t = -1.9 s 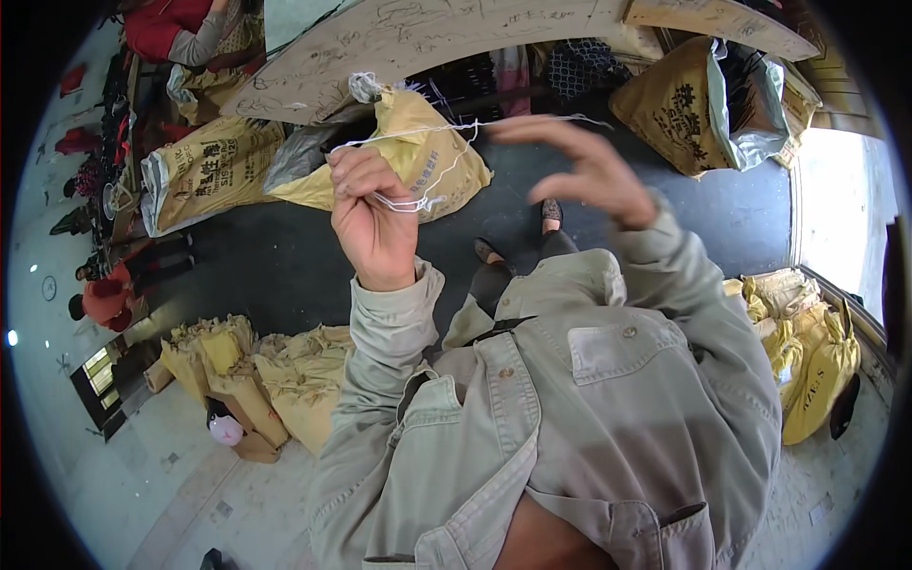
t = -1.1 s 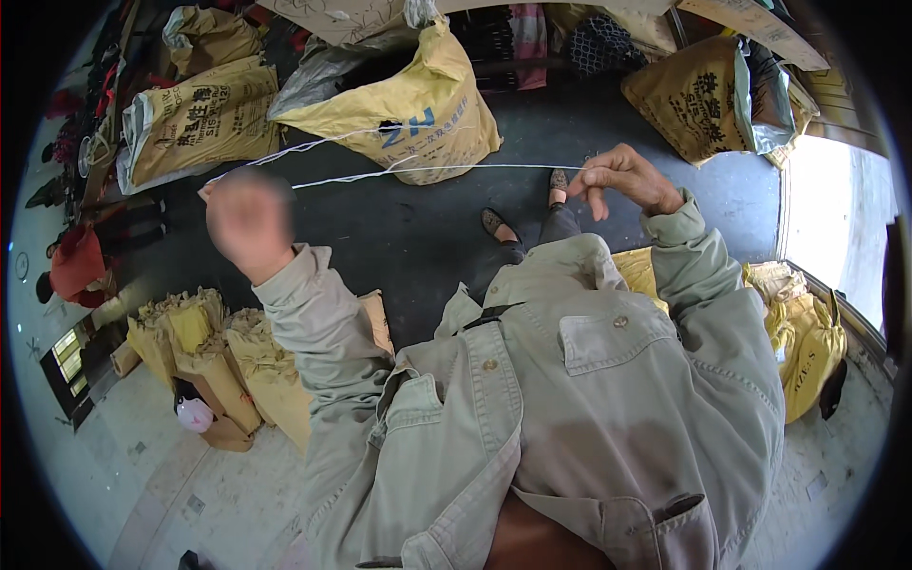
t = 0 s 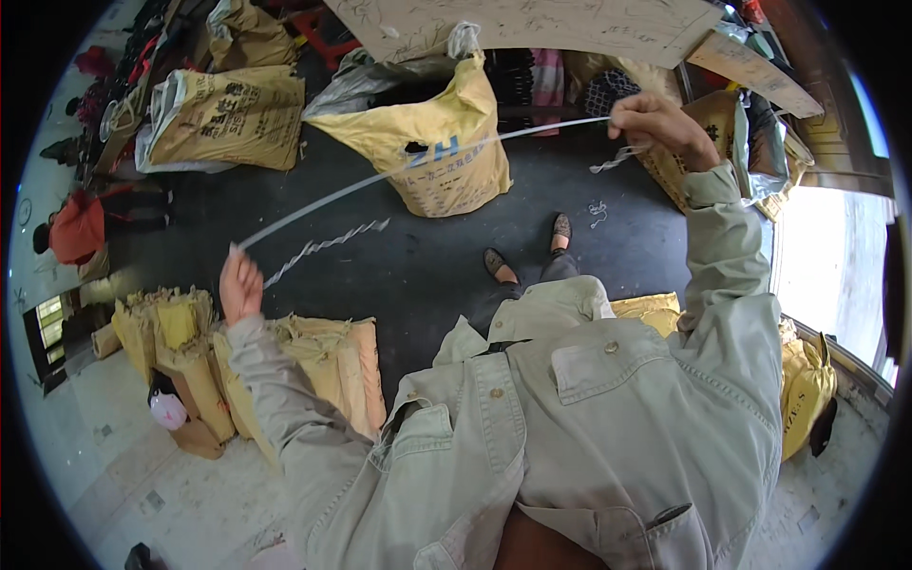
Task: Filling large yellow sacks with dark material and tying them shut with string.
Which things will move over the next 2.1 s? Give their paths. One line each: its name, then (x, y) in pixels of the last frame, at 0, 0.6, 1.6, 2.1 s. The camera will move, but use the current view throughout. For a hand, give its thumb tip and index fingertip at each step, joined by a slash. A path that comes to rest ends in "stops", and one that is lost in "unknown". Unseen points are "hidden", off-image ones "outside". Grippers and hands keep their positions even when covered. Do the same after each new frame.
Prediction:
white string: (420, 161) (462, 203) (449, 190) (482, 188)
left hand: (236, 246)/(242, 258) (482, 213)/(464, 163) (390, 182)/(408, 173) (425, 154)/(444, 149)
right hand: (614, 119)/(618, 135) (477, 202)/(476, 201) outside unknown

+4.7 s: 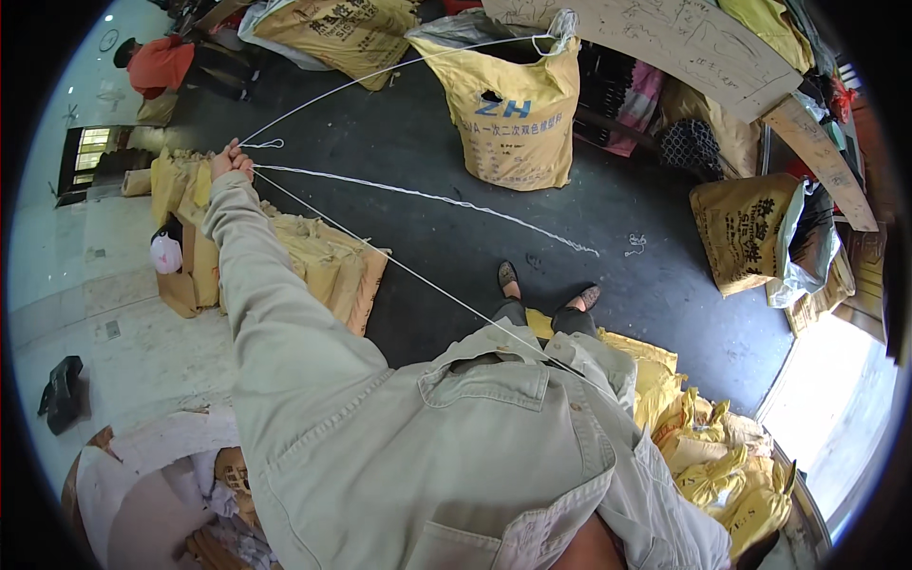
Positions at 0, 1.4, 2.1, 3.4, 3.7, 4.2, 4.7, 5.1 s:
white string: (370, 185) (344, 167) (337, 167) (526, 159) (472, 130) (472, 143) (503, 59) (483, 67)
left hand: (227, 143)/(236, 138) (251, 104)/(263, 100) (247, 98)/(261, 92) (343, 156)/(333, 155) (448, 78)/(491, 37) (467, 69)/(493, 74) (518, 66)/(546, 87) (468, 90)/(485, 108)
right hand: (723, 343)/(718, 336) (596, 340)/(596, 345) (650, 382)/(656, 367) (609, 62)/(639, 74) (468, 65)/(505, 71) (530, 22)/(555, 32) outside outside

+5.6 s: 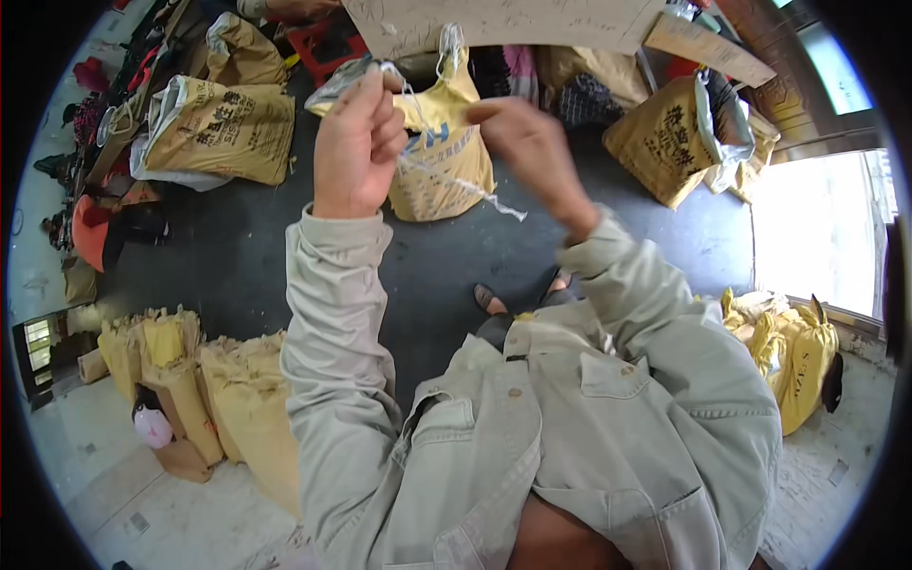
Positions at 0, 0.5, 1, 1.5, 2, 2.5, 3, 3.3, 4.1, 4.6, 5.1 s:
white string: (430, 160) (428, 224) (492, 245) (481, 183) (452, 195) (393, 226) (421, 191) (478, 155) (488, 116) (430, 171) (414, 135)
left hand: (366, 78)/(387, 91) (179, 322)/(182, 318) (441, 214)/(424, 179) (382, 207)/(390, 214) (334, 222)/(345, 232) (333, 186)/(350, 192) (310, 219)/(321, 214) (414, 161)/(404, 148) (330, 210)/(330, 203) (421, 172)/(424, 176) (387, 120)/(394, 128)
right hand: (504, 107)/(492, 111) (611, 168)/(616, 183) (490, 208)/(504, 221) (572, 177)/(581, 195) (645, 168)/(643, 186) (523, 202)/(515, 193) (520, 156)/(503, 167) (475, 140)/(468, 147) (558, 75)/(554, 80) (432, 178)/(434, 176) (397, 129)/(390, 134)

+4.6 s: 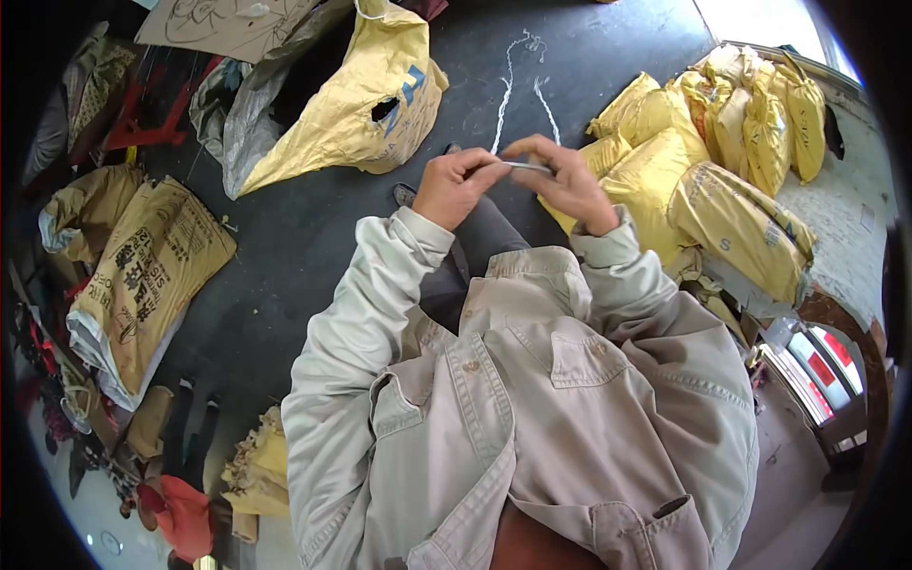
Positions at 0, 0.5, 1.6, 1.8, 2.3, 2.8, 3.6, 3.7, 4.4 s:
white string: (510, 160) (416, 113) hidden hidden (366, 101) (331, 77) hidden hidden hidden
yellow sack with blue ZH print: (356, 100) (356, 100) (373, 91) (378, 92) (382, 100) (361, 54) (353, 77) (355, 79) (431, 141)
left hand: (504, 170)/(504, 169) (367, 120)/(382, 121) (367, 106)/(374, 88) (380, 119)/(395, 100) (343, 80)/(347, 72) (311, 70)/(305, 64) (325, 111)/(326, 106) (327, 118)/(328, 113) (386, 145)/(383, 140)
right hand: (520, 168)/(516, 162) (391, 121)/(382, 133) (386, 121)/(378, 121) (390, 126)/(382, 129) (400, 123)/(391, 126) (348, 80)/(346, 71) (338, 86)/(342, 86) (340, 91)/(344, 91) (437, 173)/(435, 164)

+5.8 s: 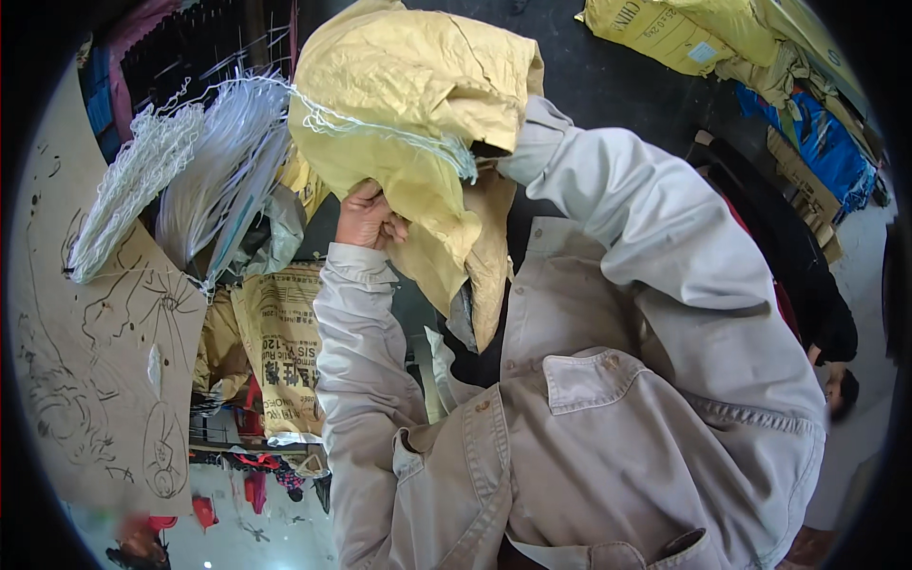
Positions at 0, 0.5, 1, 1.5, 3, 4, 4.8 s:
white string: hidden (508, 167) (541, 195) (490, 244) (427, 206) (386, 233) (241, 242)
yellow sack with blue ZH print: (420, 128) (420, 133) (413, 150) (389, 182) (393, 181) (349, 217) (239, 239)
left hand: (397, 197)/(402, 183) (386, 184)/(384, 172) (340, 261)/(337, 254) (403, 257)/(398, 228) (462, 252)/(465, 239) (435, 258)/(428, 246) (259, 327)/(256, 316)
right hand: (446, 160)/(430, 133) (459, 150)/(443, 125) (577, 228)/(586, 230) (505, 308)/(519, 302) (441, 176)/(441, 188) (429, 223)/(418, 230) (293, 90)/(288, 111)

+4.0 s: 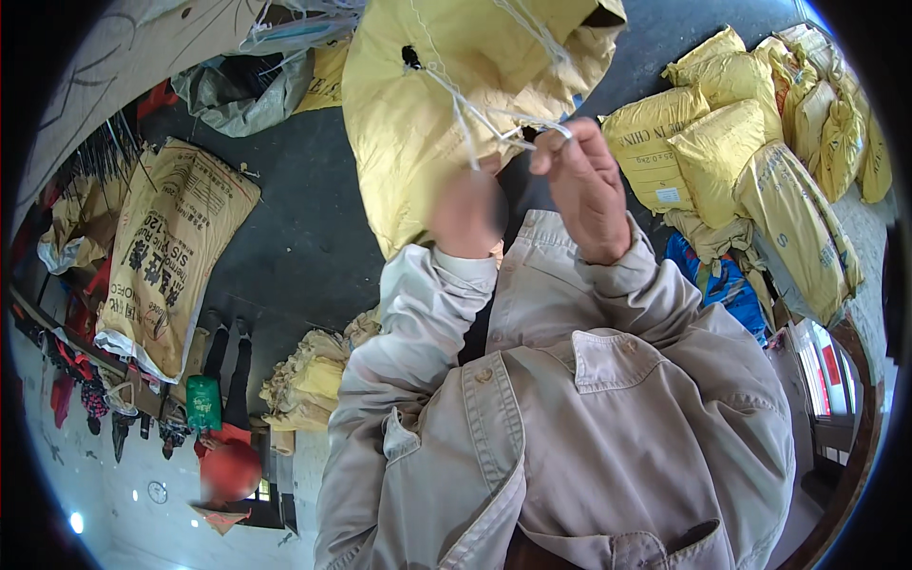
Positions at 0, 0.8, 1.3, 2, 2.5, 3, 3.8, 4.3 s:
white string: (492, 125) (404, 11) (400, 32) (317, 182) (308, 73) (416, 6) (377, 9) outside
yellow sack with blue ZH print: (463, 93) (378, 13) (402, 34) (367, 98) (366, 42) (387, 14) (414, 19) (395, 25)
left hand: (491, 179)/(496, 165) (241, 130)/(251, 115) (225, 212)/(241, 185) (228, 315)/(224, 298) (99, 251)/(103, 232) (466, 106)/(458, 88) (332, 35)/(324, 34) (296, 54)/(290, 51)
right hand: (568, 135)/(552, 134) (612, 5)/(596, 5) outside outside unknown

